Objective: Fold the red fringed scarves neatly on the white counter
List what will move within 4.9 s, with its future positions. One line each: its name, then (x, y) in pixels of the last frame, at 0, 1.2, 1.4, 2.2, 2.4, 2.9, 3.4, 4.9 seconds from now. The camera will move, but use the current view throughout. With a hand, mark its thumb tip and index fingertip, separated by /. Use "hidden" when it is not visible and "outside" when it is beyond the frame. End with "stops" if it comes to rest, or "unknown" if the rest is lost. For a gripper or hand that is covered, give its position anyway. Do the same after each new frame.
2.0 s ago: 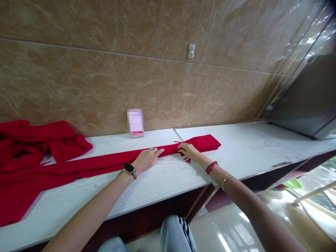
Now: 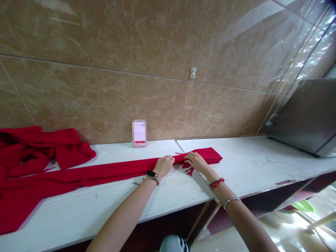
red fringed scarf: (110, 172) (112, 171) (112, 172) (117, 169) stops
left hand: (171, 161)/(173, 162) (172, 163)/(172, 163) (172, 163)/(172, 163) (193, 163)/(191, 158) (190, 156)/(192, 157) (189, 156)/(192, 155) (189, 158)/(191, 159) (188, 162)/(189, 160)
right hand: (186, 159)/(184, 160) (195, 157)/(193, 159) (194, 158)/(191, 158) (198, 157)/(195, 157) (199, 159)/(196, 154) (199, 155)/(198, 157) (202, 156)/(198, 157) (194, 159)/(193, 161)

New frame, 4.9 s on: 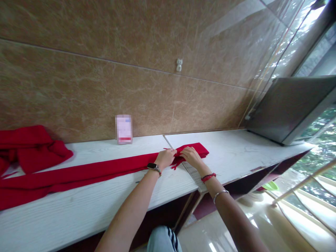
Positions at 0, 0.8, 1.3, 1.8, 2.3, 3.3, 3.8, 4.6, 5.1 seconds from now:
left hand: (174, 157)/(176, 155) (180, 158)/(171, 154) (181, 159)/(171, 153) (190, 173)/(182, 163) (187, 171)/(179, 162) (184, 170)/(176, 162) (187, 174)/(178, 164) (185, 180)/(178, 166) (184, 172)/(177, 166)
right hand: (180, 154)/(180, 156) (174, 151)/(176, 153) (174, 151)/(173, 152) (168, 147)/(169, 148) stops

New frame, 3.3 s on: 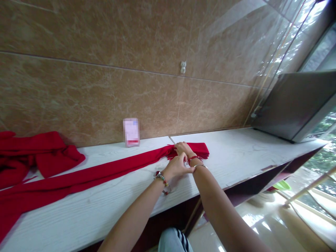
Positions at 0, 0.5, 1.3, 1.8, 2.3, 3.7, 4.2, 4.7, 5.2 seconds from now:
left hand: (195, 170)/(186, 163) (198, 174)/(188, 164) (197, 181)/(188, 166) (195, 172)/(188, 166) (165, 155)/(163, 150) (177, 161)/(177, 156) (201, 180)/(206, 166) (187, 164)/(192, 155) (164, 156)/(165, 150)

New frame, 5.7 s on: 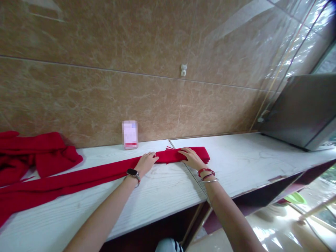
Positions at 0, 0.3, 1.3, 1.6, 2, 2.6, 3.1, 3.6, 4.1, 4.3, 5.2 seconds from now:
red fringed scarf: (103, 173) (101, 173) (99, 175) (99, 174) (98, 175) (95, 176) stops
left hand: (154, 160)/(159, 159) (153, 165)/(159, 159) (160, 168)/(164, 162) (156, 165)/(162, 163) (156, 166)/(163, 161) (153, 165)/(155, 166) (154, 166)/(156, 166) (155, 170)/(157, 162) (138, 177)/(140, 166) (109, 181)/(117, 172) (89, 176)/(99, 174)
right hand: (181, 158)/(177, 152) (189, 162)/(183, 155) (182, 161)/(176, 160) (178, 162)/(173, 159) (176, 163)/(170, 161) (166, 164)/(164, 162) (166, 164)/(162, 162) (170, 166)/(161, 162) (167, 167)/(161, 162) (168, 168)/(163, 163) (158, 168)/(153, 168)

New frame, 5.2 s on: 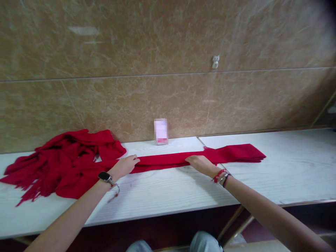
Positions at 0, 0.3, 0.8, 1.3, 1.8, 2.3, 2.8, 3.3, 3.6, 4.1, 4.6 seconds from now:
red fringed scarf: (138, 163) (138, 167) (138, 171) (137, 170) (135, 170) (138, 168) (138, 167) (139, 168) (140, 167) (145, 166) (180, 159)
left hand: (134, 163)/(140, 162) (130, 172)/(139, 170) (127, 178)/(138, 178) (167, 174)/(170, 165) (171, 162)/(174, 161) (183, 164)/(185, 158) (186, 157)/(184, 157) (190, 155)/(191, 155) (190, 154)/(189, 156) (200, 141)/(200, 142) (245, 128)/(245, 127)
right hand: (190, 162)/(185, 162) (194, 166)/(187, 164) (196, 166)/(188, 162) (184, 174)/(176, 166) (206, 160)/(201, 152) (207, 165)/(202, 156) (198, 163)/(191, 162) unknown

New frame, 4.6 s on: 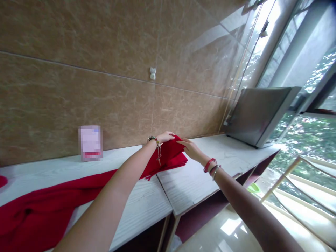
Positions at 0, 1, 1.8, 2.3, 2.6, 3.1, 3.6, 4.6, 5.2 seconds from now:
red fringed scarf: (109, 181) (113, 178) (112, 178) (92, 180) (32, 203) outside outside outside outside
left hand: (176, 139)/(177, 138) (169, 162)/(176, 153) (173, 166)/(172, 154) (152, 171)/(157, 159) (119, 182)/(127, 167) (109, 189)/(111, 165) (99, 195)/(105, 168) unknown
right hand: (185, 147)/(175, 143) (189, 154)/(180, 150) (179, 153)/(175, 147) (163, 161)/(161, 160) (134, 169)/(133, 168) (115, 168)/(115, 161) (114, 166)/(115, 158) (94, 178)/(96, 168) (102, 162)/(100, 157)

